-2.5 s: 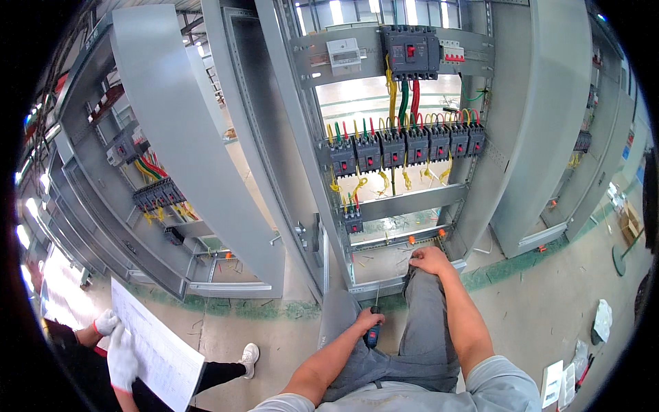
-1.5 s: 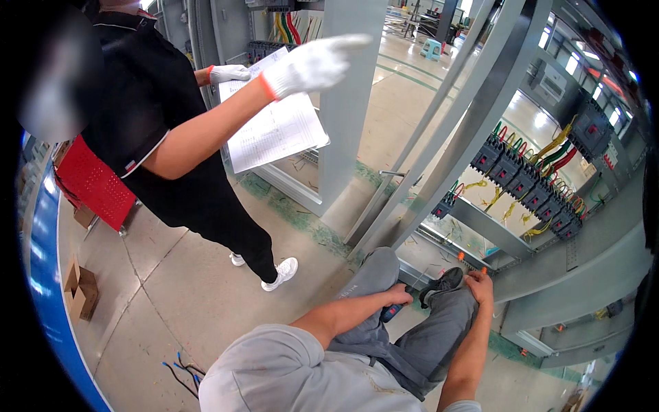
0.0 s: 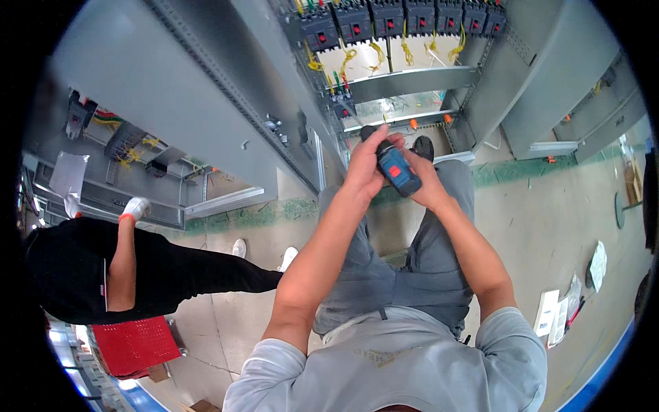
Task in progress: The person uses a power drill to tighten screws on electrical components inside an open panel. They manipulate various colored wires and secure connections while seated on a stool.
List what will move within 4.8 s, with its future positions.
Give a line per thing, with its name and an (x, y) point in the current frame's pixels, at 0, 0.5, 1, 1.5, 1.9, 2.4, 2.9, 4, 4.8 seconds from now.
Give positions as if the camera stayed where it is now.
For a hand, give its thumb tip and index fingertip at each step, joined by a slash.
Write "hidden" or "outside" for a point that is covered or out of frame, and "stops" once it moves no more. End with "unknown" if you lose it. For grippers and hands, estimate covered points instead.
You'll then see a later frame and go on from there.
blue and black cordless drill: (394, 168) (453, 157) (455, 157) (453, 156) (453, 153) (451, 151) (483, 169) (497, 194) (500, 248)
green stool with patterned cushion: (394, 257) (394, 257) (394, 257) (394, 257) (394, 257) (394, 257) (394, 257) (394, 257) (390, 283)
left hand: (382, 128)/(389, 133) (349, 89)/(336, 77) (341, 73)/(331, 76) (337, 81)/(331, 80) (345, 82)/(331, 74) (375, 164)/(370, 148) (374, 188)/(368, 180) (396, 290)/(410, 285) (402, 314)/(410, 301)
right hand: (395, 183)/(395, 150) (437, 164)/(440, 162) (439, 166)/(442, 162) (439, 163)/(442, 159) (440, 161)/(443, 160) (438, 158)/(441, 158) (468, 173)/(469, 167) (489, 188)/(489, 190) (495, 240)/(491, 241)

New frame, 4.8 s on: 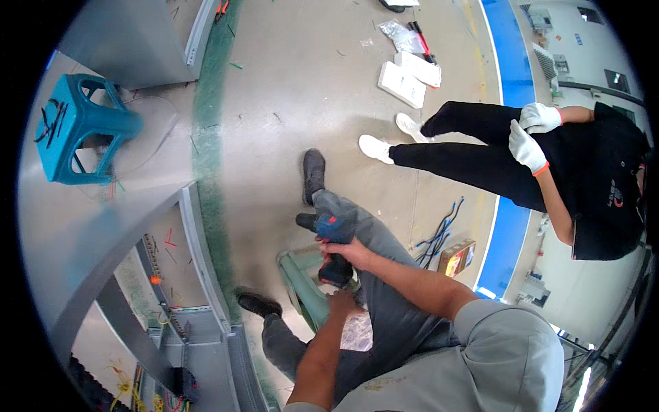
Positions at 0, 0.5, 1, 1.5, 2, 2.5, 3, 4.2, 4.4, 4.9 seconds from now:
blue and black cordless drill: (332, 233) (354, 187) (390, 167) (396, 146) (441, 81) outside outside outside outside outside
green stool with patterned cushion: (324, 301) (290, 284) (265, 140) (305, 64) (321, 57) (319, 53) (324, 21) outside stops
small brown and red cardboard box: hidden hidden (166, 53) (166, 53) (166, 53) (166, 53) (166, 53) (166, 53) (166, 56) (165, 83)
left hand: (360, 311)/(346, 291) (277, 290)/(268, 269) (236, 111)/(220, 113) (279, 43)/(256, 47) (304, 46)/(266, 44) (314, 60)/(275, 61) (346, 36)/(303, 36) (232, 12)/(221, 25) (182, 56)/(169, 72) (179, 76)/(168, 94)
right hand: (323, 247)/(319, 240) (343, 194)/(337, 189) (377, 168)/(375, 165) (383, 144)/(380, 144) (421, 74)/(416, 79) outside outside outside outside outside

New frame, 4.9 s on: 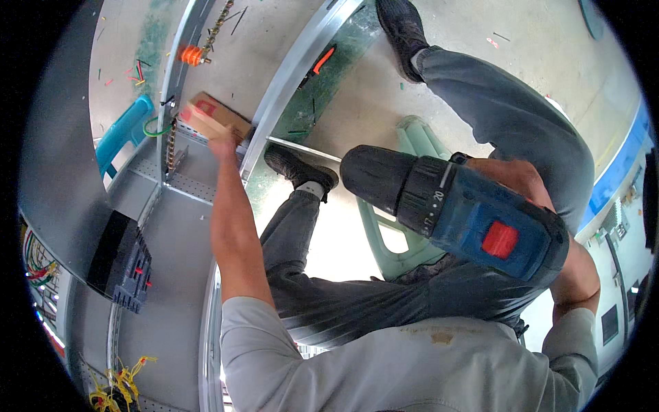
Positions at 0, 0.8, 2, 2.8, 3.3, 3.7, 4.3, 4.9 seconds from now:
blue and black cordless drill: (474, 216) (505, 109) (533, 153) hidden hidden hidden hidden hidden
small brown and red cardboard box: (215, 117) (311, 125) (355, 134) (348, 114) stops
left hand: (234, 124)/(219, 131) (308, 180)/(264, 145) (358, 186)/(327, 163) unknown
right hand: (466, 235)/(458, 180) (477, 155)/(468, 122) (493, 195)/(503, 142) unknown

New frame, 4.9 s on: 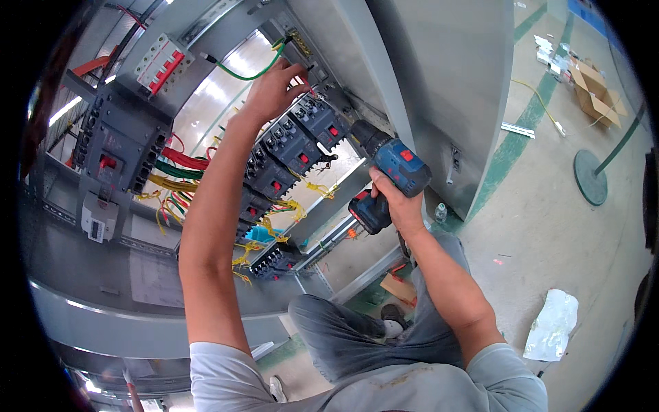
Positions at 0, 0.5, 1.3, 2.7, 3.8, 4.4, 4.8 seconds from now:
blue and black cordless drill: (397, 167) (395, 167) (394, 164) (379, 159) (378, 161) (391, 160) (401, 155)
left hand: (306, 87)/(302, 77) (309, 90)/(307, 77) (309, 89)/(308, 77) (319, 77)/(296, 78) (291, 67)/(285, 62) (299, 85)/(285, 68) (303, 86)/(288, 68)
right hand: (376, 175)/(376, 171) (373, 178)/(379, 169) (375, 174)/(380, 167) (371, 171)/(379, 163) (369, 176)/(380, 154) (375, 178)/(387, 155) (382, 174)/(394, 159)

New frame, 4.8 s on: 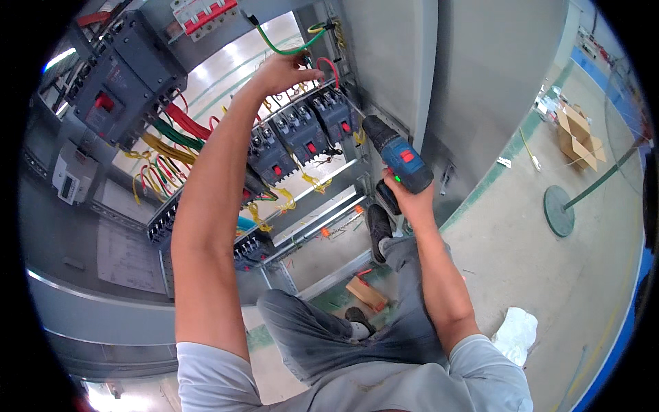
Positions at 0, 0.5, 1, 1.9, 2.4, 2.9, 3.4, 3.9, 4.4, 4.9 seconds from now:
blue and black cordless drill: (403, 162) (397, 162) (404, 158) (391, 173) (380, 170) (389, 168) (395, 175) (396, 178) (386, 169) (389, 166)
left hand: (320, 77)/(306, 56) (324, 76)/(307, 55) (334, 73)/(309, 73) (318, 78)/(301, 59) (321, 78)/(299, 60) (323, 79)/(301, 63) (324, 83)/(304, 63) (325, 84)/(305, 61) (326, 85)/(309, 64) (327, 86)/(310, 64)
right hand: (382, 176)/(394, 165) (376, 175)/(387, 163) (381, 164)/(384, 163) (371, 182)/(375, 176) (361, 178)/(368, 167) (367, 175)/(371, 174) (373, 181)/(375, 180) (373, 183)/(374, 183) (367, 181)/(375, 171) (368, 180)/(374, 175)

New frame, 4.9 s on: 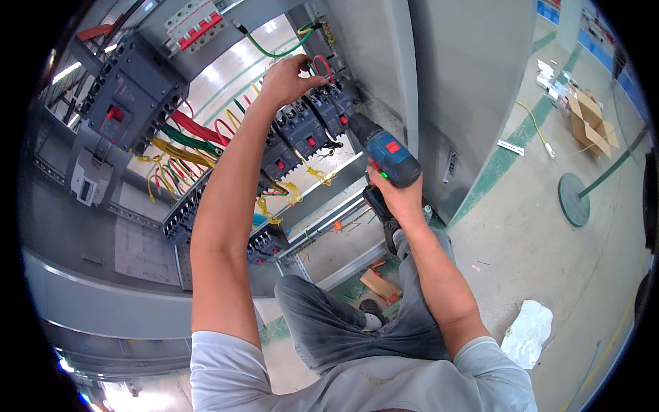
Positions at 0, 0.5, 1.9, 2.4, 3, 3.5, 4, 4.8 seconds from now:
blue and black cordless drill: (389, 156) (384, 155) (376, 164) (380, 159) (380, 173) (383, 172) (375, 167) (371, 163)
left hand: (326, 82)/(310, 62) (325, 81)/(309, 63) (303, 85)/(288, 65) (307, 87)/(290, 62) (311, 91)/(293, 66) (312, 93)/(295, 68) stops
right hand: (369, 170)/(375, 165) (365, 170)/(373, 164) (356, 179)/(364, 165) (357, 173)/(363, 166) (360, 178)/(366, 175) (362, 180)/(366, 176) (362, 183)/(372, 164) (356, 180)/(365, 165)

